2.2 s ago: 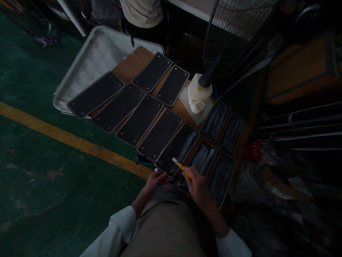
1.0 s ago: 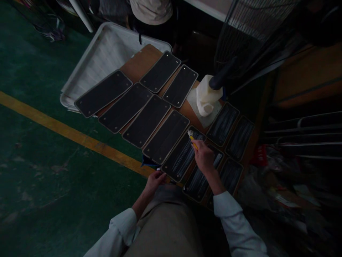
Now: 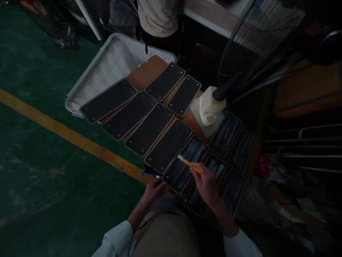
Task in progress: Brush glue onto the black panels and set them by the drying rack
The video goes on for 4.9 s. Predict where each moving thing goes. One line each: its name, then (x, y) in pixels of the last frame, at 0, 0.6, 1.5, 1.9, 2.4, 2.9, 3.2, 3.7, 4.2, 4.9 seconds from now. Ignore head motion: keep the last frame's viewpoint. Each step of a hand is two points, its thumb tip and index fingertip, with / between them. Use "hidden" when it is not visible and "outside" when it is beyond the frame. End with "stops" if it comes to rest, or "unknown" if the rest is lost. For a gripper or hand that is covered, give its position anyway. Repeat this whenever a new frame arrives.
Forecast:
yellow-handled glue brush: (189, 164) (185, 142) (174, 145) (176, 144) (154, 167) (173, 132) (150, 166) (197, 162) (239, 179) (219, 210)
left hand: (167, 181)/(165, 184) (156, 166)/(154, 173) (154, 166)/(153, 171) (153, 166)/(153, 171) (152, 166)/(152, 170) (152, 166)/(151, 171) (152, 166)/(151, 171) (154, 170)/(152, 171) (187, 211)/(184, 207) (197, 217)/(197, 212)
right hand: (192, 171)/(188, 166) (185, 147)/(183, 143) (174, 151)/(171, 147) (178, 151)/(175, 147) (158, 172)/(154, 168) (173, 137)/(171, 134) (154, 171)/(151, 166) (200, 170)/(197, 165) (241, 187)/(237, 180) (223, 221)/(217, 214)

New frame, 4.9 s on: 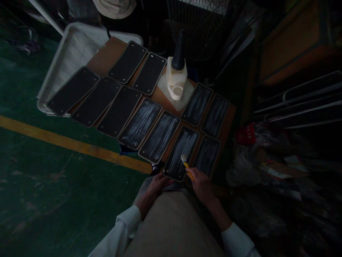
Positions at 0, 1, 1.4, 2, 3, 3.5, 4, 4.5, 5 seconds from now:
yellow-handled glue brush: (187, 167) (180, 187) (183, 171) (115, 99) (96, 124) (107, 118) (114, 88) (96, 126) (112, 96)
left hand: (171, 177)/(172, 175) (171, 177)/(171, 176) (171, 177)/(170, 174) (103, 137)/(105, 140) (102, 128)/(102, 132) (101, 128)/(101, 131) (102, 128)/(103, 132) (100, 127)/(101, 131) (97, 125)/(101, 132)
right hand: (190, 174)/(186, 170) (182, 189)/(178, 186) (187, 175)/(183, 171) (116, 102)/(116, 100) (97, 125)/(96, 123) (107, 124)/(105, 121) (112, 92)/(114, 91) (96, 129)/(95, 127) (112, 94)/(117, 97)

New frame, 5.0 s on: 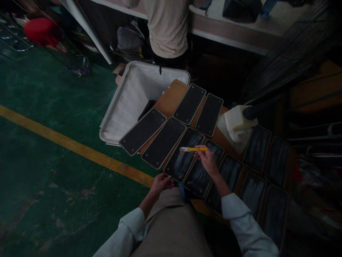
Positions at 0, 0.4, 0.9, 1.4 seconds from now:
yellow-handled glue brush: (193, 149) (192, 142) (175, 177) (194, 139)
right hand: (198, 150)/(195, 148) (192, 148)/(189, 144) (181, 178)/(177, 176) (194, 147)/(191, 143)

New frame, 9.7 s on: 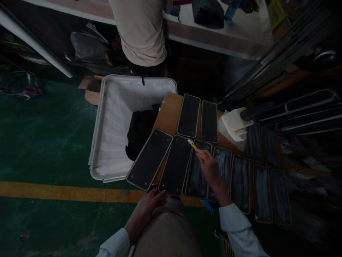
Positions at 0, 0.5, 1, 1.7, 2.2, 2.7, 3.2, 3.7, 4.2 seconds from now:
yellow-handled glue brush: (196, 149) (194, 157) (190, 161) (189, 170) (182, 165) (179, 170) (175, 168) (177, 157) (182, 175)
right hand: (197, 155)/(194, 150) (197, 164)/(192, 158) (193, 169)/(188, 163) (192, 179)/(187, 172) (184, 174)/(180, 168) (182, 179)/(178, 173) (177, 177)/(172, 171) (178, 167)/(175, 161) (186, 185)/(182, 179)

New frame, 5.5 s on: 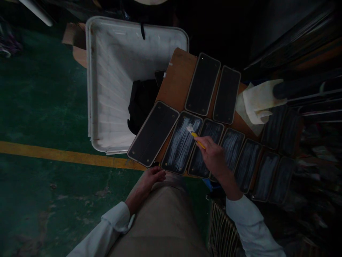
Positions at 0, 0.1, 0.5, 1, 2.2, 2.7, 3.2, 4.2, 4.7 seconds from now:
yellow-handled glue brush: (196, 137) (190, 151) (182, 154) (173, 117) (151, 143) (154, 129) (136, 156) (135, 159) (144, 160)
left hand: (165, 172)/(164, 175) (165, 172)/(164, 175) (162, 174)/(163, 172) (138, 161)/(139, 163) (134, 161)/(136, 162) (133, 161)/(135, 162) (132, 160)/(134, 159) (134, 160)/(136, 159) (137, 161)/(139, 161)
right hand: (198, 147)/(193, 141) (192, 160)/(187, 155) (185, 163)/(180, 158) (175, 125)/(171, 119) (155, 153)/(149, 147) (157, 138)/(153, 132) (138, 163)/(134, 159) (140, 165)/(134, 161) (149, 167)/(144, 162)

